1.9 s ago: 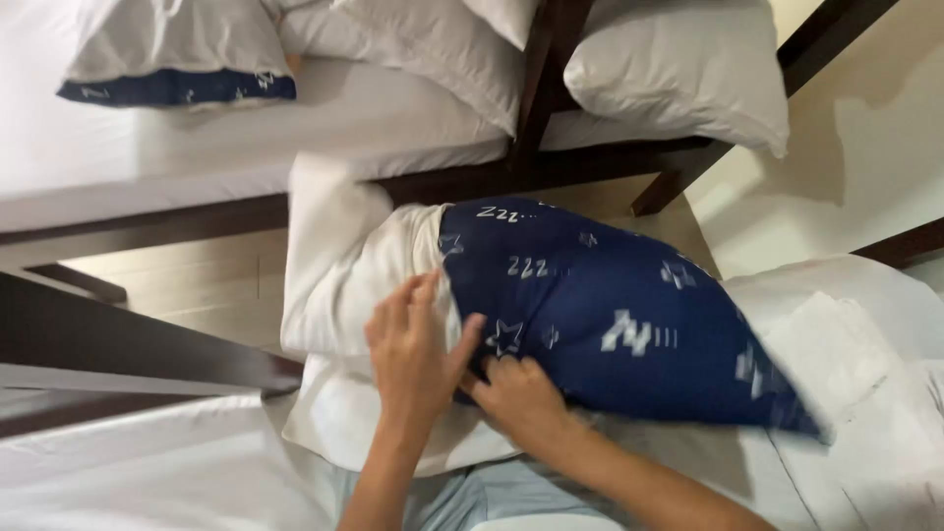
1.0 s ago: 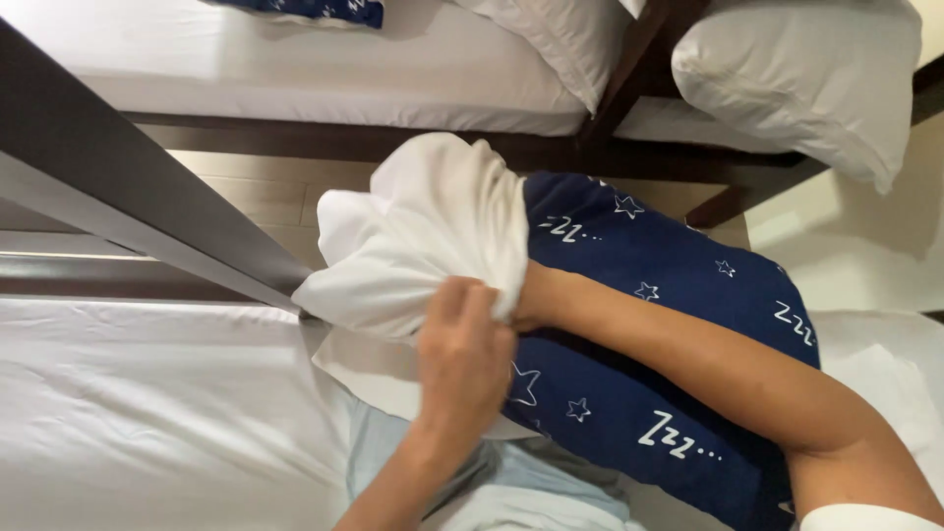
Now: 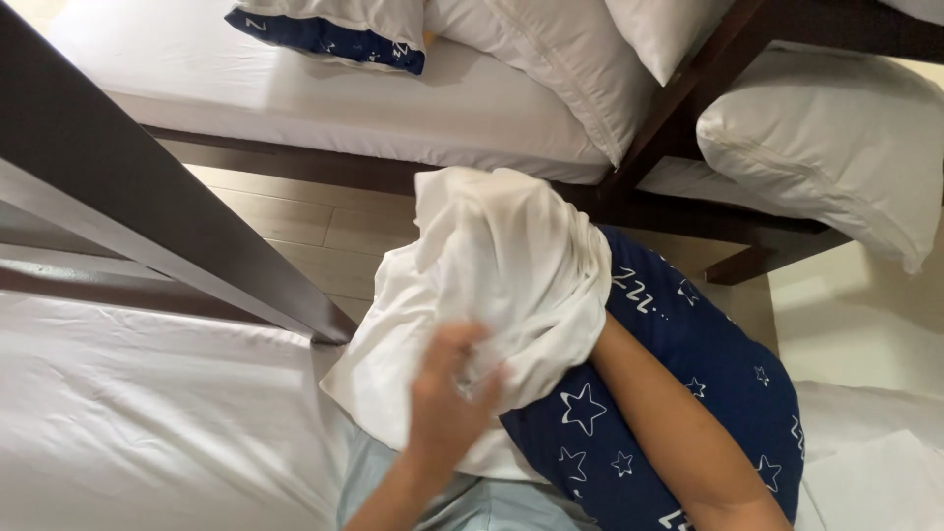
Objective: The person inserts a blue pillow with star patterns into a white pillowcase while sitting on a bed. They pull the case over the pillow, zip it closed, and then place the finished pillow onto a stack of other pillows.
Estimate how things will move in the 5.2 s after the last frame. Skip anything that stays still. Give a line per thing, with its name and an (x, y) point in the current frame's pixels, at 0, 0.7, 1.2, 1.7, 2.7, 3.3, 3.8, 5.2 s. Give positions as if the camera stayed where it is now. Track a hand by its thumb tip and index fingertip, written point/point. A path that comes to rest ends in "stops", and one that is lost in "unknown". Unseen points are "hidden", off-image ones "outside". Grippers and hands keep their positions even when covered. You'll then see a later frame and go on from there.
blue pillow with star pattern: (649, 369) (646, 369) (652, 367) (662, 366) (651, 395) (754, 335) (643, 368) (630, 372)
white pillowcase: (501, 280) (492, 296) (487, 266) (495, 305) (489, 297) (510, 193) (470, 288) (464, 285)
left hand: (503, 365)/(479, 335) (462, 317)/(410, 280) (553, 370)/(558, 351) (469, 375)/(444, 349) (447, 316)/(372, 296) (502, 313)/(464, 280) (512, 344)/(514, 315) (485, 285)/(470, 278)
right hand: (518, 372)/(506, 351) (518, 365)/(504, 346) (528, 370)/(512, 350) (527, 360)/(504, 334) (616, 270)/(627, 236) (592, 387)/(578, 348) (635, 451)/(626, 411) (543, 365)/(532, 347)

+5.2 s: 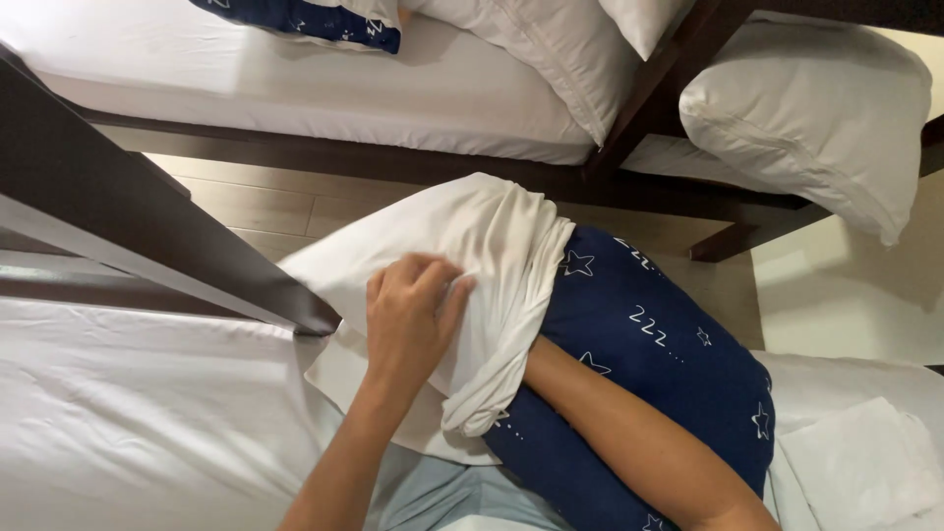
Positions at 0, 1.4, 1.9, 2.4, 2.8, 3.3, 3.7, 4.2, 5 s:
blue pillow with star pattern: (619, 361) (629, 362) (628, 367) (671, 403) (658, 398) (927, 342) (659, 390) (656, 399) (622, 371)
white pillowcase: (450, 280) (464, 284) (479, 294) (522, 307) (489, 294) (635, 166) (475, 277) (480, 249) (505, 245)
left hand: (471, 283)/(456, 276) (517, 311)/(519, 305) (447, 305)/(433, 293) (460, 318)/(425, 292) (434, 324)/(396, 287) (467, 313)/(428, 253) (533, 332)/(505, 280) (535, 336)/(538, 315) (507, 336)/(497, 286)
right hand: (533, 357)/(521, 339) (539, 340)/(530, 321) (532, 352)/(522, 327) (567, 372)/(556, 341) (633, 251)/(651, 214) (796, 289)/(900, 233) (547, 445)/(529, 408) (554, 358)/(544, 339) (533, 324)/(523, 306)

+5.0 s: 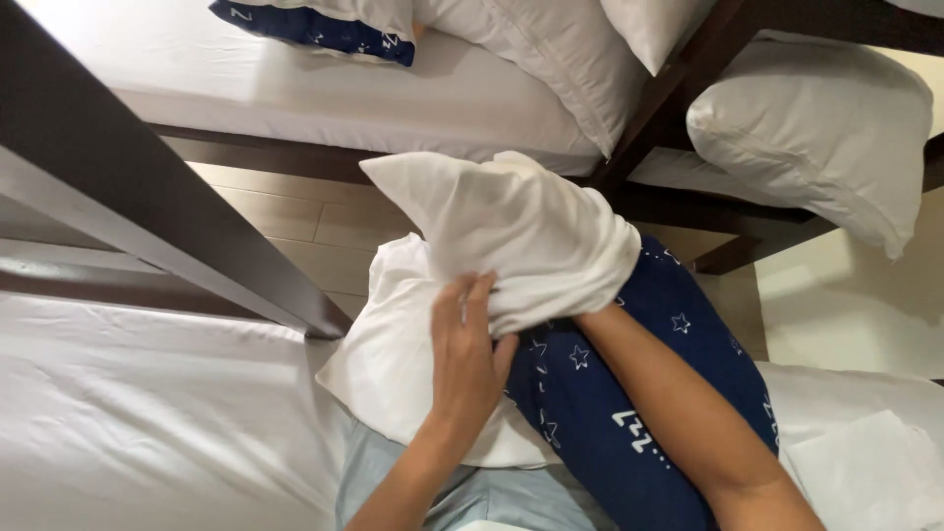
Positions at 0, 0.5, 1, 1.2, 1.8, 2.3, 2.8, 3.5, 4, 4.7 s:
blue pillow with star pattern: (627, 369) (615, 370) (618, 368) (620, 370) (661, 406) (650, 393) (825, 342) (666, 386) (655, 352) (610, 344)
white pillowcase: (509, 243) (483, 270) (497, 248) (503, 256) (526, 287) (502, 276) (559, 161) (486, 247) (497, 239) (491, 236)
left hand: (512, 333)/(502, 283) (468, 244)/(436, 202) (541, 294)/(530, 257) (507, 327)/(499, 327) (408, 289)/(396, 298) (423, 287)/(394, 263) (527, 276)/(498, 230) (557, 336)/(557, 299) (590, 356)/(589, 324) (487, 281)/(482, 282)
right hand: (537, 322)/(527, 305) (544, 351)/(533, 332) (540, 368)/(528, 348) (527, 358)/(513, 333) (575, 369)/(565, 336) (634, 256)/(634, 242) (633, 352)/(617, 316) (564, 347)/(551, 330) (479, 297)/(463, 276) (468, 303)/(452, 274)

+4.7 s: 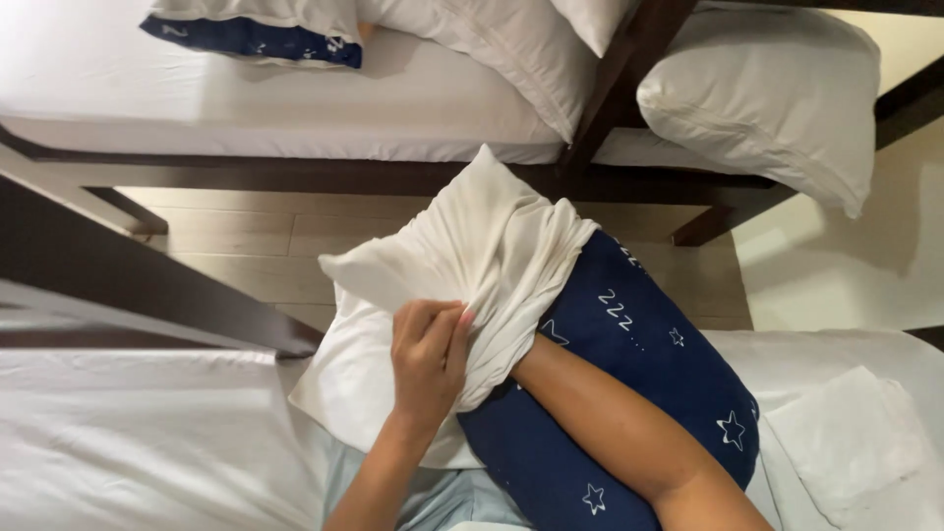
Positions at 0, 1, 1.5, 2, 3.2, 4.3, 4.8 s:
blue pillow with star pattern: (605, 369) (676, 356) (660, 308) (645, 380) (603, 386) (593, 380) (757, 286)
white pillowcase: (472, 265) (510, 199) (444, 218) (421, 285) (452, 214) (509, 258) (514, 124)
left hand: (470, 318)/(465, 319) (449, 338)/(440, 299) (500, 345)/(466, 294) (487, 391)/(467, 347) (520, 286)/(505, 262) (481, 394)/(492, 348) (466, 327)/(412, 283)
right hand: (453, 337)/(436, 306) (795, 267)/(798, 252) (579, 352)/(572, 303) (702, 347)/(680, 292) (500, 375)/(499, 362) (652, 298)/(661, 273) (662, 343)/(625, 315)

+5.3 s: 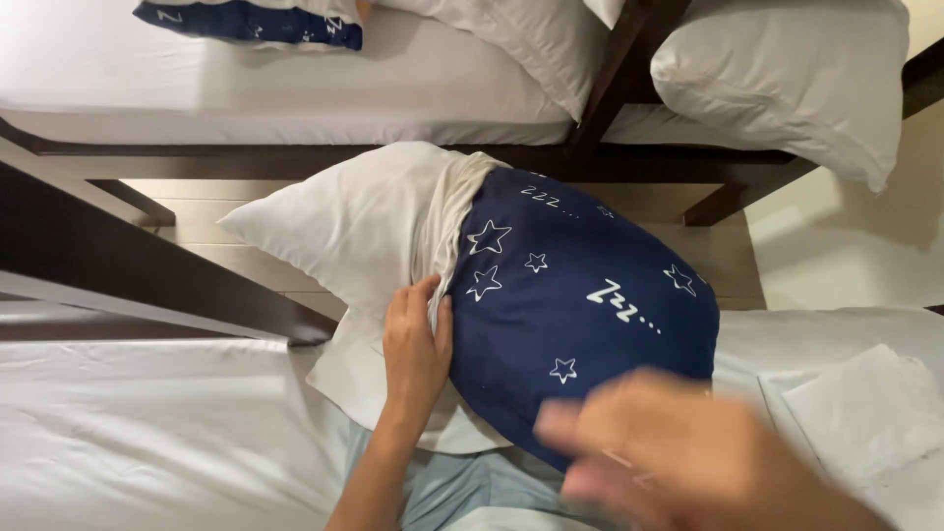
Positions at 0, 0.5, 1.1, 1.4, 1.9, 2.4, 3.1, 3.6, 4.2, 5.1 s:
blue pillow with star pattern: (546, 295) (529, 330) (532, 335) (531, 330) (660, 205) (543, 294) (564, 339) (562, 340) (572, 252) (511, 330)
white pillowcase: (376, 229) (389, 207) (409, 236) (403, 246) (445, 74) (406, 217) (406, 236) (430, 237) (465, 101) (399, 197)
left hand: (444, 301)/(433, 279) (421, 307)/(400, 278) (406, 386)/(404, 340) (446, 420)/(436, 393) (471, 269)/(419, 221) (443, 312)/(435, 297) (504, 327)/(522, 286) (462, 422)/(464, 357) (409, 328)/(405, 266) (465, 281)/(450, 236)
right hand: (575, 482)/(558, 421) (482, 311)/(496, 268) (528, 288)/(532, 261) (574, 244)/(591, 216) (566, 256)/(548, 219) (568, 361)/(558, 282) (579, 234)/(580, 212) (605, 217)/(605, 201) (709, 112)/(728, 98) (517, 333)/(562, 291)

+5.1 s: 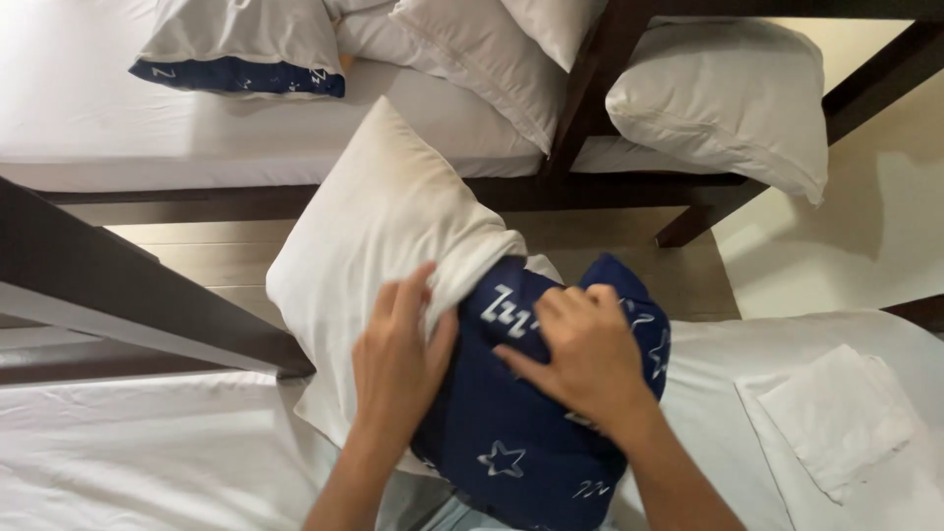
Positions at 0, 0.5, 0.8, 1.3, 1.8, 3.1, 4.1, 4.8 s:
blue pillow with star pattern: (494, 354) (527, 376) (512, 358) (470, 320) (458, 312) (445, 305) (465, 297) (457, 326)
white pillowcase: (383, 236) (447, 266) (457, 249) (344, 215) (340, 253) (402, 195) (416, 199) (411, 229)
left hand: (448, 310)/(431, 268) (438, 412)/(427, 383) (401, 358)/(403, 336) (421, 275)/(394, 262) (357, 342)/(345, 311) (380, 275)/(372, 256) (376, 292)/(363, 259) (339, 377)/(336, 362)
right hand: (502, 358)/(542, 315) (596, 288)/(596, 272) (611, 260)/(605, 250) (481, 337)/(498, 259) (528, 278)/(514, 253) (483, 274)/(491, 269) (558, 249)/(558, 233) (571, 276)/(560, 261)

